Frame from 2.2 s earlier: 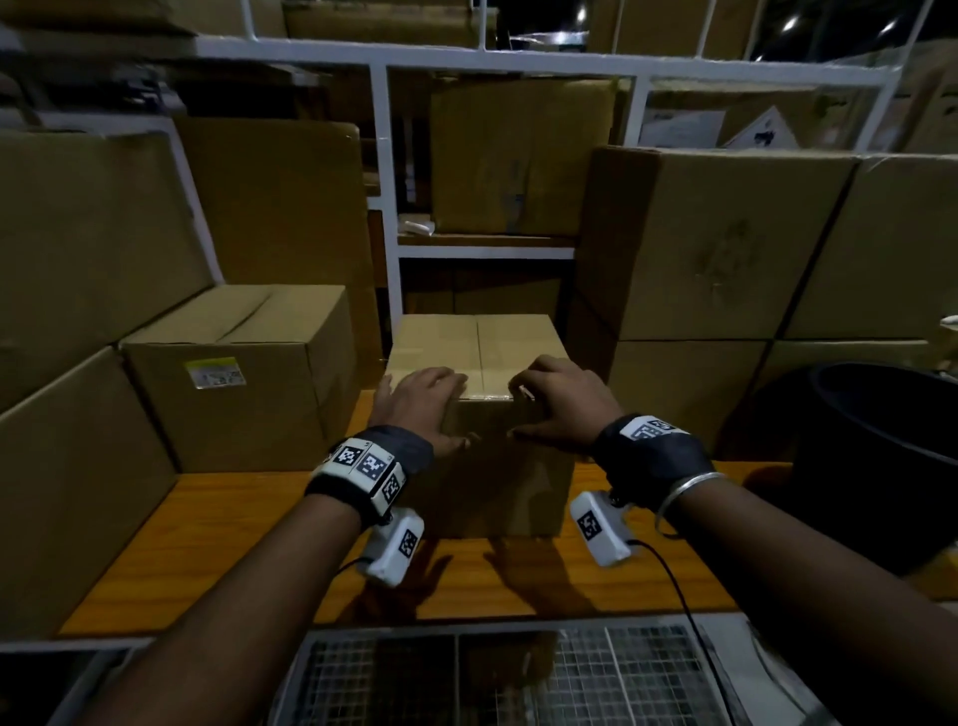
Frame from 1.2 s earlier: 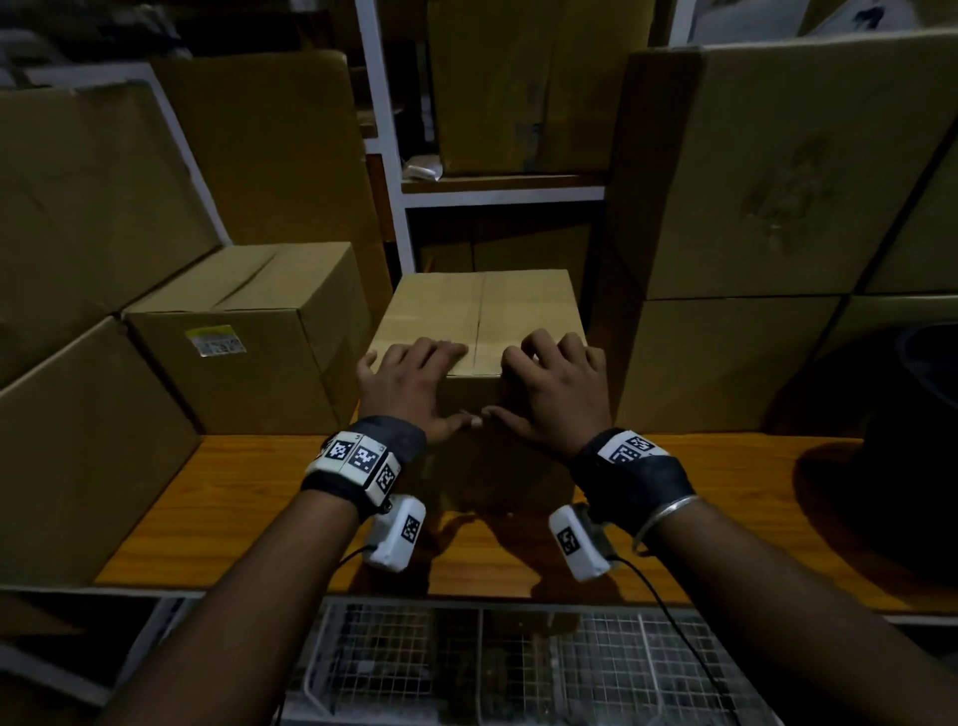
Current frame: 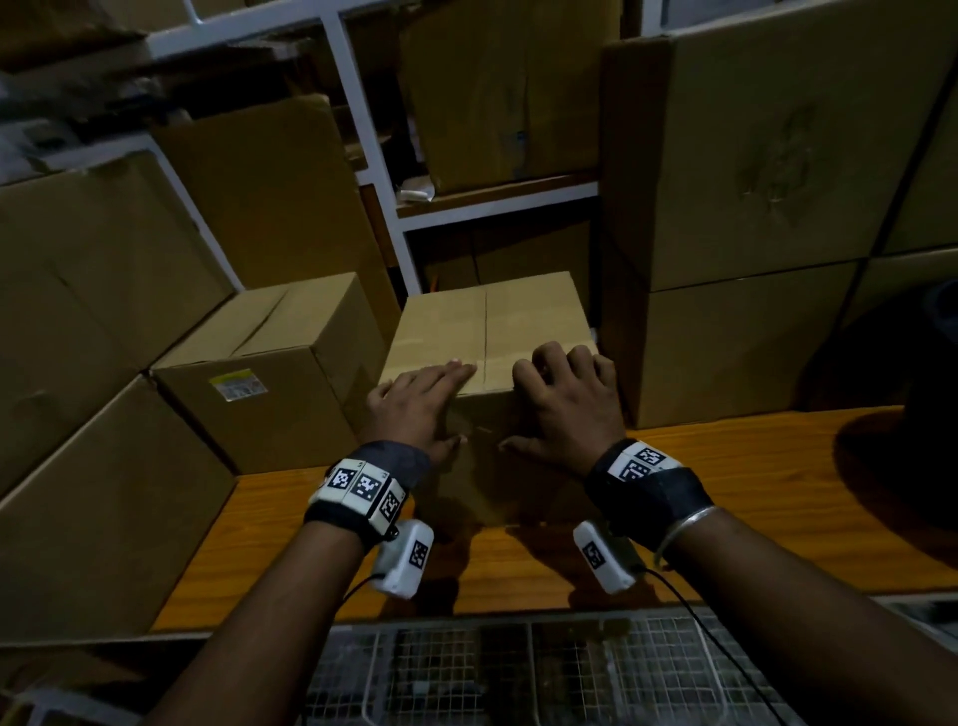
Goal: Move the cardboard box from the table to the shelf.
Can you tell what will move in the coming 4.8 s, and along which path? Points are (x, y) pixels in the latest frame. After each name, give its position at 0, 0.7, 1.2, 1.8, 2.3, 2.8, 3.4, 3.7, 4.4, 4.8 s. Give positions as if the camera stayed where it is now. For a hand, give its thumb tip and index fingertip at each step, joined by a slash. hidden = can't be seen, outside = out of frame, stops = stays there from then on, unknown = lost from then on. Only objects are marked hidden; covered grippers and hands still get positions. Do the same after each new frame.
plain small cardboard box: (489, 398) (499, 407) (504, 406) (486, 423) (486, 421) (500, 407) (533, 383) (539, 373) (543, 352) (546, 350)
left hand: (463, 437)/(468, 360) (410, 381)/(413, 368) (372, 398)/(394, 363) (380, 412)/(388, 356) (411, 400)/(411, 371) (406, 396)/(399, 365) (461, 381)/(448, 355) (461, 368)/(456, 343) (473, 342)/(469, 320) (473, 339)/(468, 318)
right hand: (510, 452)/(525, 374) (468, 414)/(482, 373) (380, 422)/(418, 392) (379, 456)/(421, 410) (486, 441)/(501, 395) (541, 411)/(551, 372) (600, 367)/(605, 331) (615, 354)/(613, 324) (629, 320)/(623, 311) (596, 321)/(579, 310)

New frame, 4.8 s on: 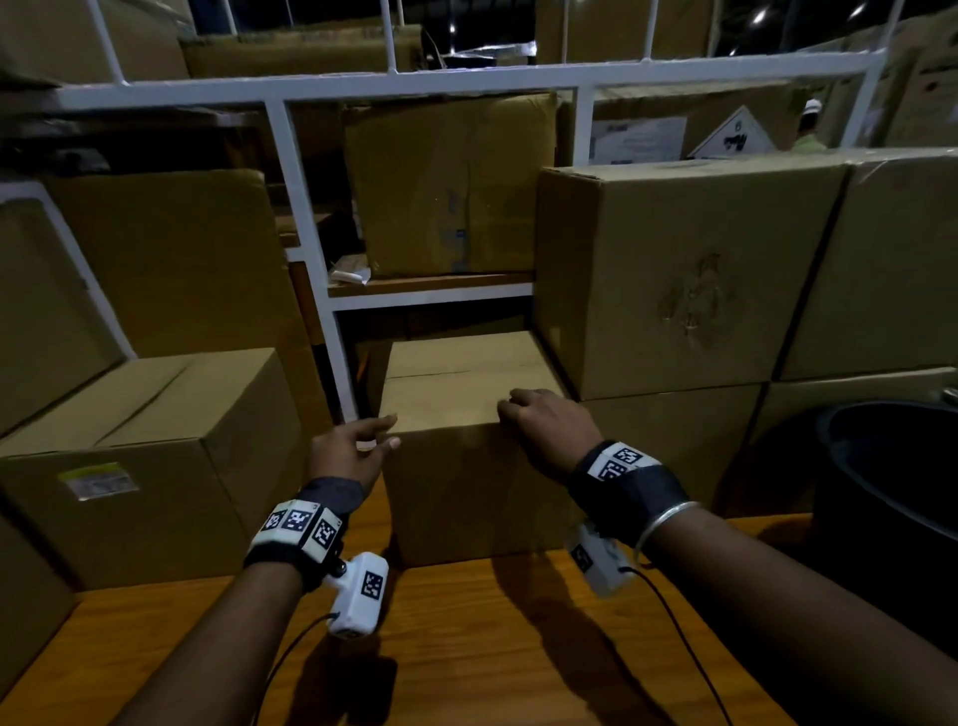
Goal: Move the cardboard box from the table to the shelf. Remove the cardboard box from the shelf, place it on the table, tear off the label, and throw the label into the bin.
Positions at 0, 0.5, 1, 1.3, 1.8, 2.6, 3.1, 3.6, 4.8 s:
plain small cardboard box: (476, 448) (476, 444) (478, 440) (479, 439) (478, 438) (488, 431) stops
small cardboard box with creased top flaps: (153, 466) (153, 466) (153, 466) (153, 466) (153, 466) (153, 466) (175, 465) (186, 465) (246, 576)
yellow and white barcode label: (99, 481) (99, 481) (99, 481) (99, 481) (99, 481) (99, 481) (99, 481) (99, 481) (181, 653)
left hand: (397, 441)/(394, 416) (398, 436)/(394, 410) (401, 432)/(397, 407) (401, 429)/(397, 406) (397, 444)/(394, 404) (172, 457)/(167, 437) (88, 478)/(55, 430) (97, 479)/(73, 444) (180, 642)/(170, 550)
right hand: (528, 427)/(511, 414) (550, 423)/(529, 410) (562, 421)/(534, 394) (559, 420)/(534, 403) (542, 424)/(535, 408) (292, 449)/(300, 428) (163, 460)/(181, 407) (180, 460)/(212, 410) (301, 585)/(310, 503)

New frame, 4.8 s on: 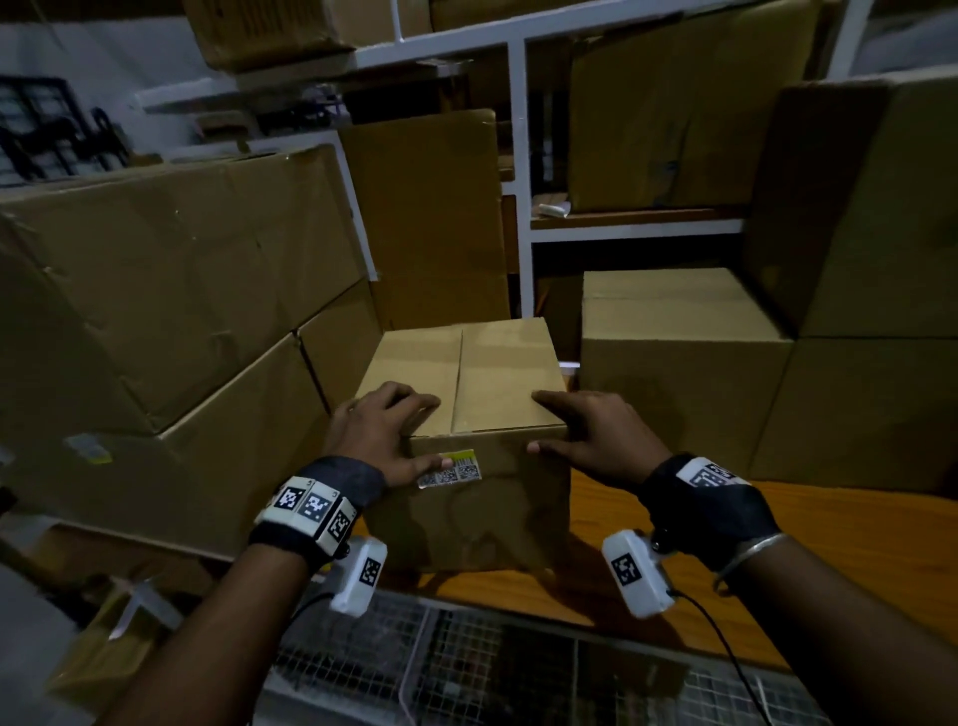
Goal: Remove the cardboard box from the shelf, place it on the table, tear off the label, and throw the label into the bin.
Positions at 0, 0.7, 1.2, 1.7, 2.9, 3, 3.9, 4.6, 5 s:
small cardboard box with creased top flaps: (467, 442) (460, 437) (462, 429) stops
yellow and white barcode label: (449, 469) (453, 461) (458, 447) stops
left hand: (450, 460)/(437, 401) (449, 474)/(457, 388) (459, 449)/(459, 375) (465, 439)/(462, 370) stops
right hand: (533, 442)/(537, 386) (506, 472)/(509, 404) (488, 459)/(513, 401) (483, 426)/(508, 396) (485, 439)/(488, 433) (484, 437)/(491, 433) (485, 441)/(493, 426) (483, 444)/(489, 428) (482, 449)/(482, 429)

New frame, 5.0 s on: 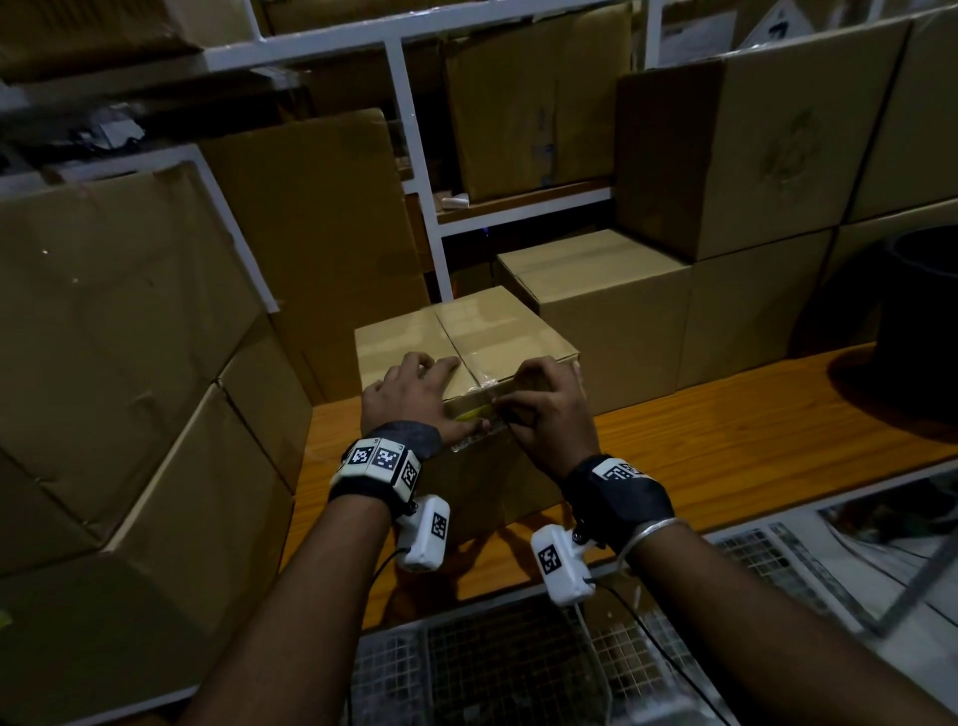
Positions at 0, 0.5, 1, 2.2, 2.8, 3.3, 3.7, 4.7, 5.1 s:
right hand: (503, 423)/(499, 404) (502, 429)/(504, 409) (498, 408)/(497, 393) (512, 430)/(510, 433) (506, 431)/(505, 431) (502, 435)/(503, 444) (502, 430)/(508, 439) (505, 419)/(506, 431) (500, 426)/(514, 426)

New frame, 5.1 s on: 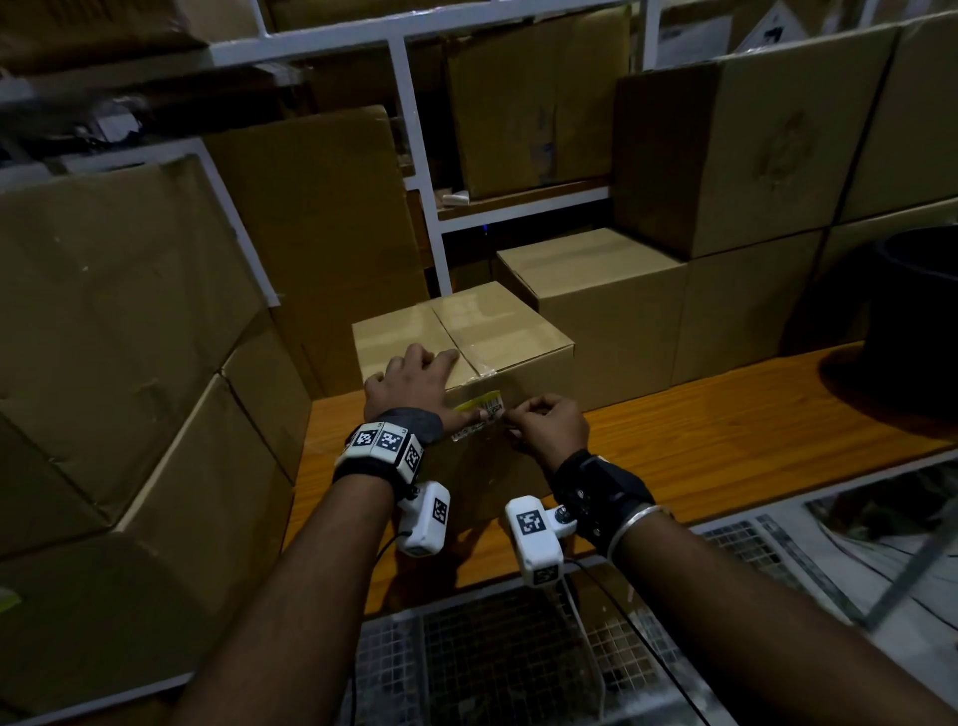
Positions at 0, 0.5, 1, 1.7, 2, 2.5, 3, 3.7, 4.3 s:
yellow and white barcode label: (477, 415) (479, 414) (476, 415) (476, 416) (473, 417) (471, 420) (475, 422) (495, 415) (512, 422)
left hand: (485, 412)/(452, 351) (478, 416)/(453, 351) (458, 421)/(450, 351) (459, 424)/(451, 352) (456, 426)/(451, 353) (448, 415)/(453, 353) (457, 418)/(454, 355) (462, 390)/(457, 364) (525, 402)/(509, 368)
right hand: (499, 417)/(513, 417) (501, 421)/(504, 414) (491, 413)/(497, 415) (493, 415)/(500, 401) (486, 410)/(492, 408) (492, 415)/(492, 414) (486, 422)/(496, 397) (513, 405)/(515, 394) (523, 397)/(515, 389)

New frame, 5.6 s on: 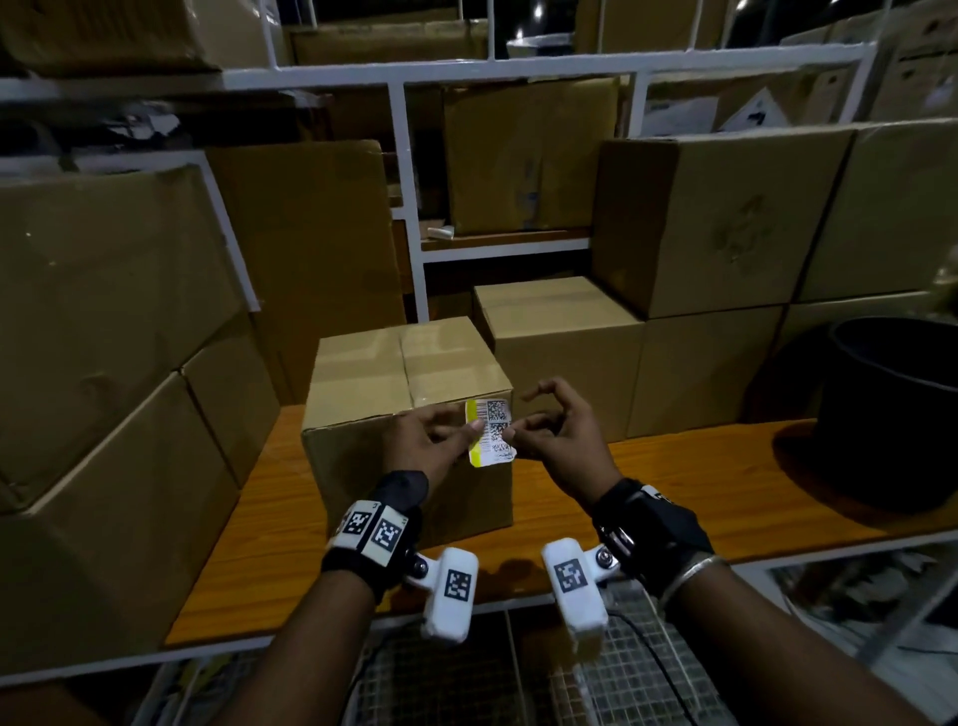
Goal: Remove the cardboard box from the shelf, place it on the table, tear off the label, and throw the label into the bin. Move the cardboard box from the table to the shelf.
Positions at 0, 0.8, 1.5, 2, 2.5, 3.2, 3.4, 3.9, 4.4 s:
yellow and white barcode label: (489, 431) (604, 391) (620, 357) (685, 324) (780, 313) (893, 356) hidden hidden hidden
left hand: (480, 422)/(466, 405) (604, 409)/(600, 382) (614, 359)/(602, 350) (678, 330)/(675, 322) (755, 316)/(750, 297) (902, 371)/(879, 347) (897, 378)/(881, 354) (785, 364)/(772, 344) (554, 371)/(544, 347)
right hand: (506, 434)/(523, 404) (614, 399)/(611, 374) (630, 358)/(636, 345) (698, 322)/(699, 311) (805, 314)/(803, 310) (901, 342)/(900, 329) (918, 341)/(917, 328) (818, 337)/(836, 329) (571, 368)/(566, 350)

